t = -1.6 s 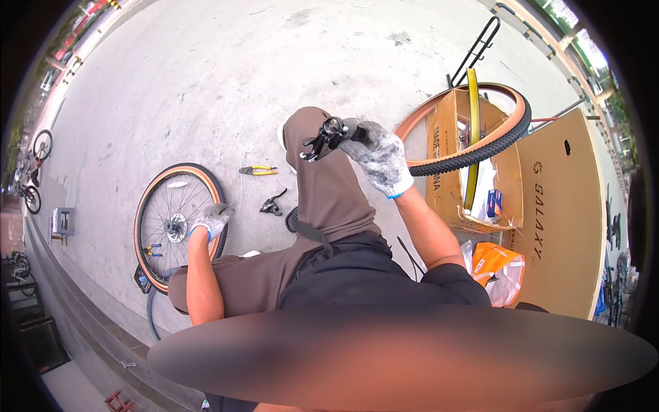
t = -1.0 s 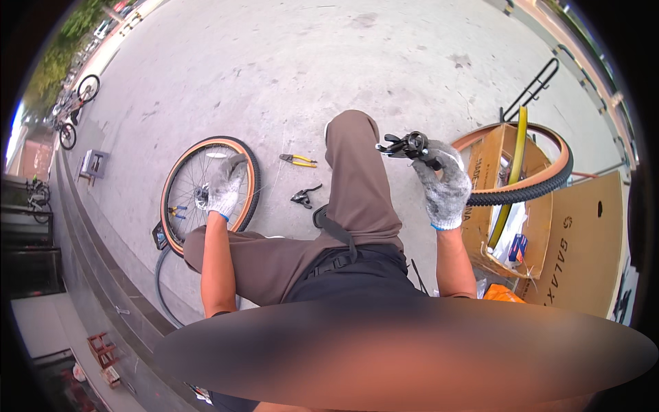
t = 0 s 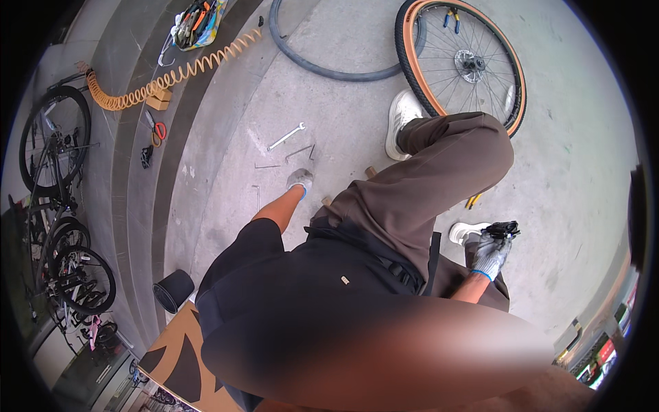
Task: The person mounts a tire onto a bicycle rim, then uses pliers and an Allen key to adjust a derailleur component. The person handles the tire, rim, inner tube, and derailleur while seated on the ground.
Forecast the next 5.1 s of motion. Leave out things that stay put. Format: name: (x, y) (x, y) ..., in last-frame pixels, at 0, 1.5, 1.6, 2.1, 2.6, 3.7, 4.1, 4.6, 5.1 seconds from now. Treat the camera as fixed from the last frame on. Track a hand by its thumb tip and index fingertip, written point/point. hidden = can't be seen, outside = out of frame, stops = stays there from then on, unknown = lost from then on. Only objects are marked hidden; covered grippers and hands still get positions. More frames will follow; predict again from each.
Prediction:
black gear shifter with brake lever: (501, 230) (528, 197) (516, 198) (483, 203) (492, 190) stops
long silver Allen key: hidden (548, 186) (542, 182) (512, 201) (531, 220) (527, 218) (532, 219) (530, 212) (534, 211)
left hand: (308, 174)/(306, 177) (534, 209)/(536, 181) (532, 202)/(529, 185) (508, 195)/(504, 200) (514, 164)/(509, 174) stops
right hand: (506, 234)/(508, 223) (528, 200)/(525, 200) (520, 201)/(519, 199) (505, 207)/(513, 195) (539, 224)/(538, 215) (535, 220)/(541, 215) (535, 217)/(539, 213) (531, 209)/(535, 205) (537, 212)/(539, 206)

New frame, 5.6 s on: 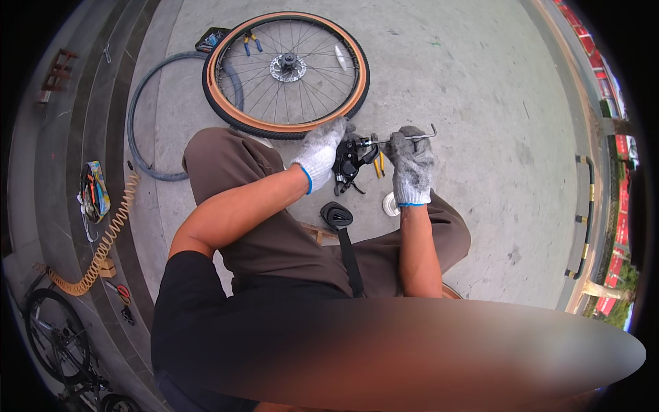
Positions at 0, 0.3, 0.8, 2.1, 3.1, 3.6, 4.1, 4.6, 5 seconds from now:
long silver Allen key: (404, 138) (404, 134) (406, 143) (382, 146) (382, 147) (412, 148) (404, 142) stops
left hand: (338, 120)/(348, 127) (338, 121)/(348, 127) (342, 122)/(351, 128) (357, 125)/(355, 120) (360, 126)/(358, 119) (341, 116)/(352, 126) stops
right hand: (394, 134)/(402, 126) (395, 135)/(400, 126) (396, 140)/(390, 138) (369, 155)/(365, 153) (367, 153)/(362, 152) (419, 136)/(410, 131) (419, 135)/(407, 128) (411, 136)/(405, 124) (395, 137)/(399, 130)

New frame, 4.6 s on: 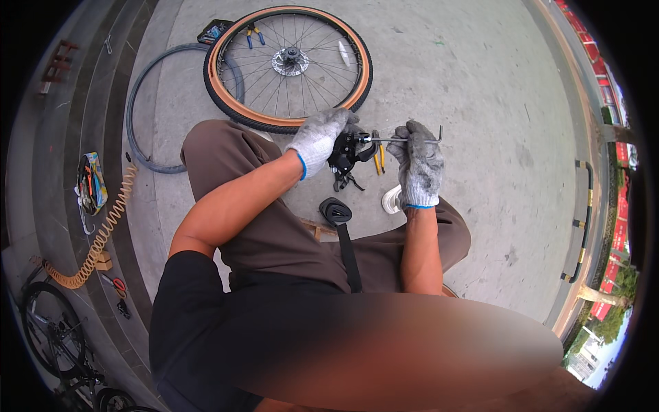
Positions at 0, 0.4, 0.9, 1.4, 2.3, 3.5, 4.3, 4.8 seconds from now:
black gear shifter with brake lever: (349, 148) (351, 149) (352, 148) (353, 149) (329, 114) (308, 102) (285, 90) (209, 194)
left hand: (343, 111)/(356, 122) (344, 112)/(358, 123) (343, 113)/(356, 122) (344, 114)/(357, 123) (313, 78)/(327, 78) (274, 76)/(301, 77) (295, 112)/(287, 81) (218, 183)/(219, 189)
right hand: (415, 134)/(409, 122) (399, 134)/(402, 128) (399, 134)/(404, 125) (422, 132)/(416, 122) (351, 193)/(352, 191) (314, 170)/(324, 162) (341, 77)/(333, 61) (420, 122)/(419, 108)

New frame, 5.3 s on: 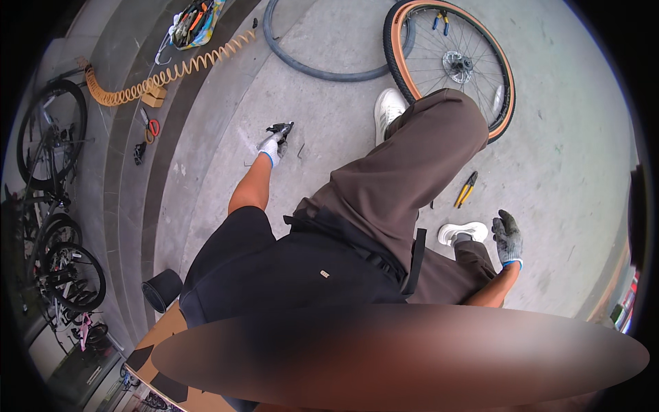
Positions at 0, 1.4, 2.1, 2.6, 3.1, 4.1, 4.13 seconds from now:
yellow-handled pliers: (466, 190) (458, 187) (528, 79) (290, 53) (187, 35) hidden hidden
left hand: (281, 132)/(282, 137) (312, 176)/(306, 173) (420, 67)/(424, 61) (304, 63)/(304, 65) (193, 37)/(180, 40) (400, 38)/(402, 42) (402, 34)/(404, 39)
right hand: (495, 221)/(499, 212) (444, 195)/(451, 201) (498, 93)/(499, 97) (499, 110)/(503, 101) (424, 209)/(421, 214) (408, 175)/(414, 175) (411, 173)/(418, 173)

